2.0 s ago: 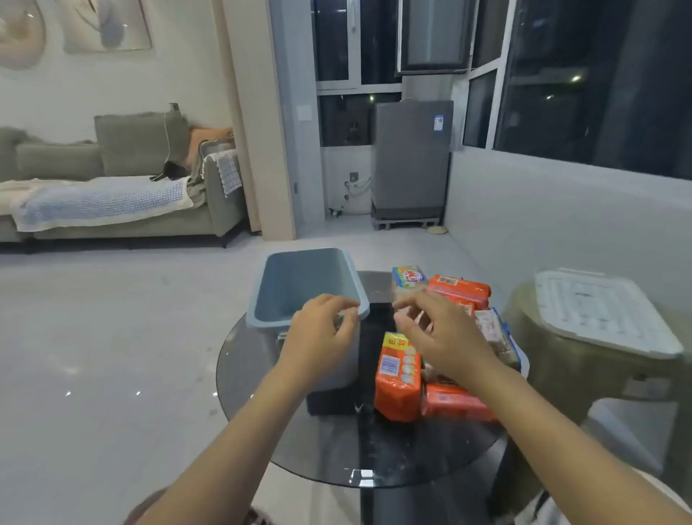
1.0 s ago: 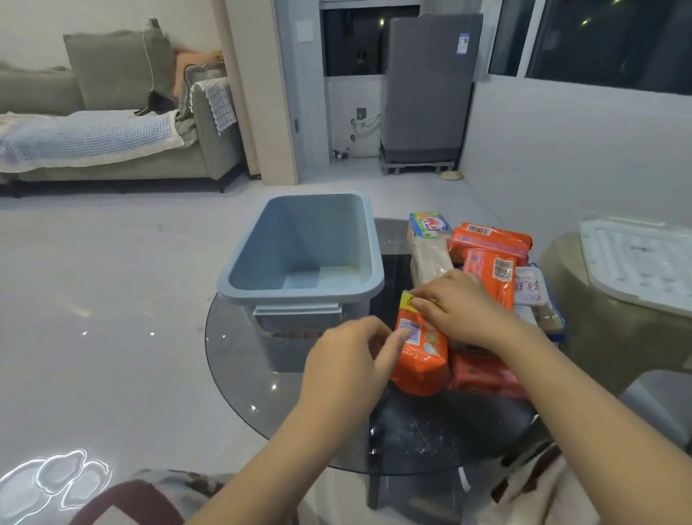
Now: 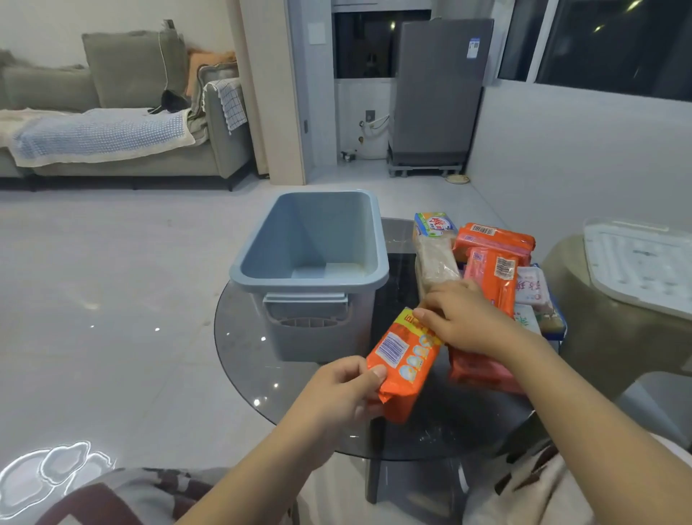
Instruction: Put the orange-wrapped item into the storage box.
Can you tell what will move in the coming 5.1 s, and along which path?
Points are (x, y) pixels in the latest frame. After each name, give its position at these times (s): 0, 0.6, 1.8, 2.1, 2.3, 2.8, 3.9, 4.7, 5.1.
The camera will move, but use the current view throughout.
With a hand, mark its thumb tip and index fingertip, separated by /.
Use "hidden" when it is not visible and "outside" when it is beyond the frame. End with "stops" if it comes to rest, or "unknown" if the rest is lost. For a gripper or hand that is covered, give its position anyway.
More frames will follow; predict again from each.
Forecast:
orange soap pack with yellow top: (403, 360) (435, 322) (361, 194) (337, 214) (341, 238) (349, 264) (356, 255) stops
left hand: (386, 366)/(380, 389) (412, 335)/(407, 362) (365, 174)/(371, 190) (336, 199)/(343, 216) (338, 224)/(343, 242) (347, 249)/(349, 261) (362, 193)/(363, 200) (486, 243)/(478, 249) (490, 260)/(498, 250)
right hand: (410, 304)/(412, 309) (457, 270)/(460, 241) (383, 147)/(371, 169) (375, 188)/(383, 182) (370, 214)/(366, 197) (372, 221)/(378, 202) (389, 220)/(388, 208) (494, 258)/(500, 243) (499, 261)/(509, 251)

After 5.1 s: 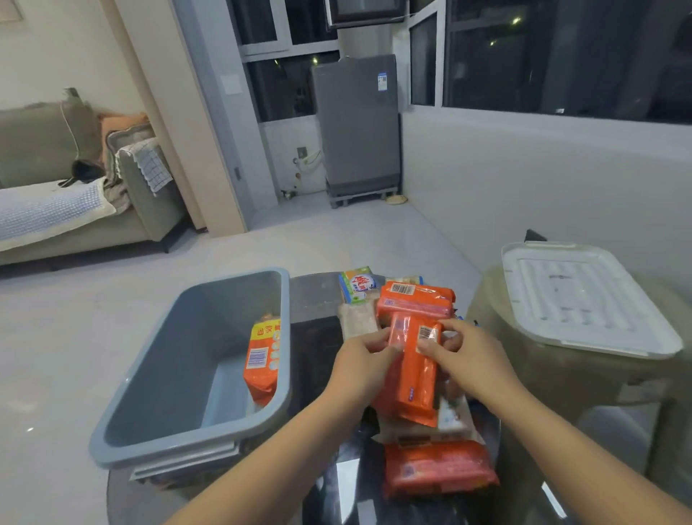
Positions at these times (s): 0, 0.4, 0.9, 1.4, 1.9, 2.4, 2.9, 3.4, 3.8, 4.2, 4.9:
orange and pink soap bar: (412, 366) (410, 300) (411, 294) (411, 280) (356, 273) (235, 312) (220, 372) (257, 397) (269, 400) (269, 399) (262, 397)
orange and pink soap bar: (416, 300) (420, 306) (426, 314) (431, 323) (372, 326) (254, 366) (223, 413) hidden hidden hidden hidden
left hand: (405, 341)/(412, 326) (413, 300)/(413, 300) (416, 301)/(415, 299) (405, 285)/(404, 266) (357, 260)/(338, 235) (245, 288)/(252, 283) (230, 349)/(242, 368) (251, 395)/(268, 407) (262, 407)/(274, 406) (262, 407)/(273, 404) (282, 319)/(295, 300)
right hand: (415, 338)/(423, 324) (421, 290)/(415, 278) (418, 279)/(412, 280) (417, 268)/(415, 266) (377, 252)/(379, 243) (260, 284)/(272, 272) (250, 326)/(264, 300) (258, 349)/(256, 312) (252, 346)/(260, 303) (256, 343)/(263, 302) (333, 323)/(319, 308)

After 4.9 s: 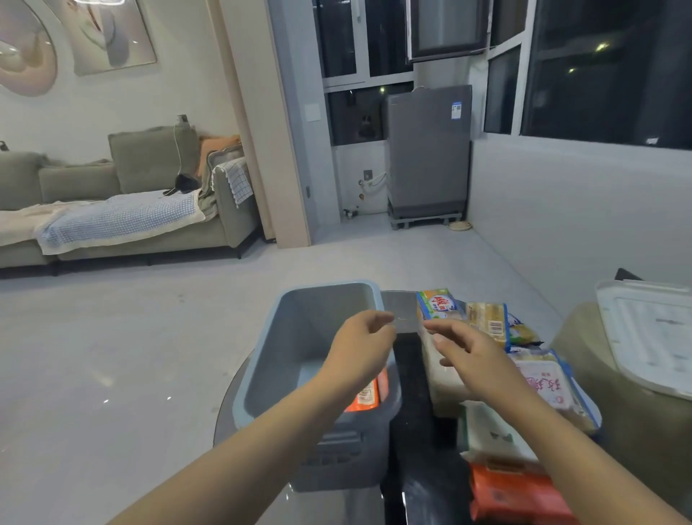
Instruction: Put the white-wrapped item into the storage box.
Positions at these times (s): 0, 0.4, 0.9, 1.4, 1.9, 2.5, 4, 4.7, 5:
white clear-wrapped soap pack: (441, 373) (441, 373) (446, 351) (446, 355) (464, 314) (343, 290) (313, 361) (310, 367) (306, 367)
left hand: (387, 325)/(396, 310) (460, 333)/(453, 313) (448, 353)/(444, 349) (442, 357)/(450, 341) (454, 309)/(452, 289) (332, 287)/(340, 264) (279, 323)/(288, 301) (264, 326)/(280, 322) (265, 326)/(276, 338)
right hand: (432, 335)/(419, 320) (485, 350)/(470, 341) (465, 354)/(463, 375) (457, 353)/(458, 372) (475, 309)/(468, 296) (349, 291)/(345, 273) (316, 361)/(325, 366) (320, 354)/(325, 361) (309, 344)/(321, 355)

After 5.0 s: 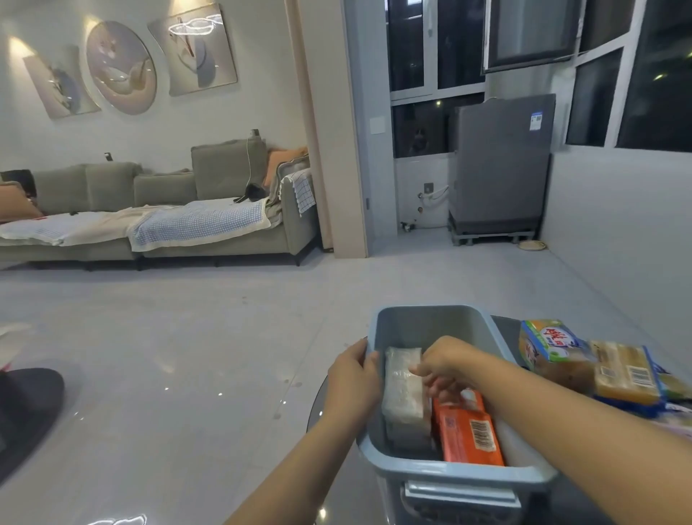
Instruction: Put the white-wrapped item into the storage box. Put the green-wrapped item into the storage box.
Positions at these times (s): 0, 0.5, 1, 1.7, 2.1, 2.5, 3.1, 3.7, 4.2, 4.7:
green and white soap bar: outside outside outside outside (682, 523) outside (688, 449) outside (653, 363) (458, 339)
left hand: (374, 347)/(385, 362) (462, 335)/(448, 310) (635, 398)/(659, 376) (670, 489)/(611, 451) (667, 487)/(612, 447) (676, 440)/(618, 405) (657, 421)/(632, 407) outside (657, 353)/(627, 346) (452, 327)/(441, 323)
right hand: (409, 370)/(421, 383) (490, 353)/(479, 334) (663, 420)/(648, 403) outside outside outside outside outside outside (487, 311)/(471, 303)

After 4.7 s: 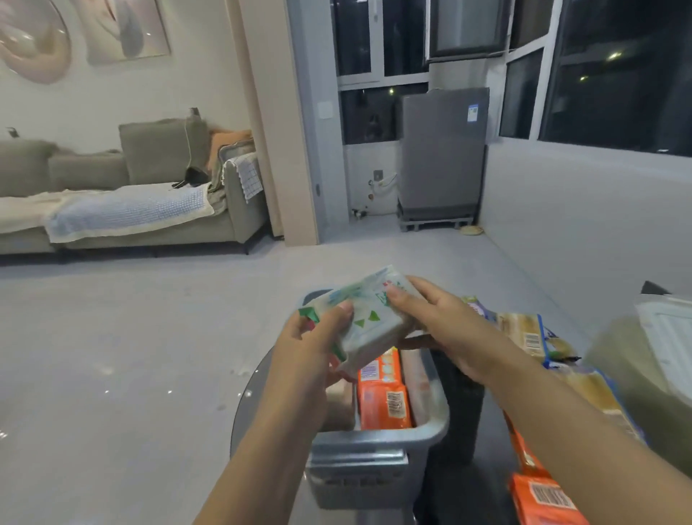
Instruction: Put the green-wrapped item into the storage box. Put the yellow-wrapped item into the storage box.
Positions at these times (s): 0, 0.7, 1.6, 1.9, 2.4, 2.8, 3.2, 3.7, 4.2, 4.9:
green and white soap bar: (363, 316) (324, 382) (335, 419) (332, 422) (333, 423) (335, 414) stops
soap pack with green and blue label: (477, 308) (477, 308) (477, 308) (477, 308) (477, 308) (477, 308) (477, 308) (477, 308) (474, 316) (458, 326)
yellow soap bar with blue edges: (522, 334) (522, 334) (522, 334) (522, 334) (522, 334) (522, 334) (522, 334) (522, 334) (521, 335) (501, 360)
left hand: (351, 304)/(346, 302) (307, 352)/(302, 331) (297, 360)/(296, 324) (298, 361)/(297, 323) (297, 360)/(299, 325) (291, 350)/(295, 327) (355, 327)/(350, 306) (480, 323)/(480, 306) (481, 316)/(473, 309) (452, 326)/(456, 321)
right hand: (385, 288)/(377, 282) (317, 364)/(320, 371) (314, 420)/(326, 411) (315, 435)/(326, 410) (317, 416)/(335, 383) (312, 383)/(331, 367) (369, 361)/(378, 348) (519, 341)/(521, 333) (523, 336)/(509, 327) (477, 321)/(475, 332)

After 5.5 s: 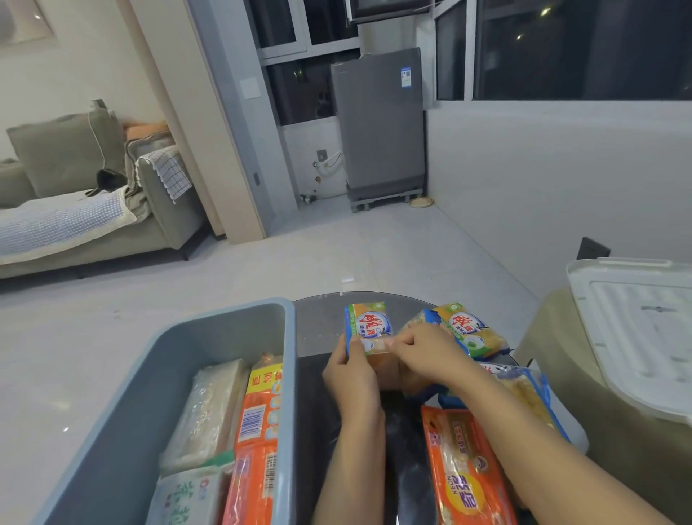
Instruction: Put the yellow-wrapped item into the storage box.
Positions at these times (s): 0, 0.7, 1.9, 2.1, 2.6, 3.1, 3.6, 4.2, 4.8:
soap pack with green and blue label: (372, 338) (381, 268) (257, 371) (267, 370) (257, 375) (249, 381) stops
yellow soap bar with blue edges: (418, 373) (418, 373) (418, 373) (418, 373) (418, 373) (418, 373) (421, 350) (416, 333) (478, 309)
left hand: (357, 342)/(361, 329) (355, 262)/(362, 244) (237, 394)/(239, 363) (247, 389)/(244, 356) (231, 365)/(249, 355) (369, 344)/(359, 317) (404, 352)/(411, 368) (414, 350)/(411, 342) (443, 311)/(446, 307)
right hand: (385, 333)/(403, 367) (394, 274)/(394, 278) (237, 370)/(257, 352) (241, 378)/(255, 347) (258, 379)/(247, 338) (408, 351)/(392, 337) (435, 352)/(439, 338) (432, 339)/(436, 346) (502, 309)/(488, 306)

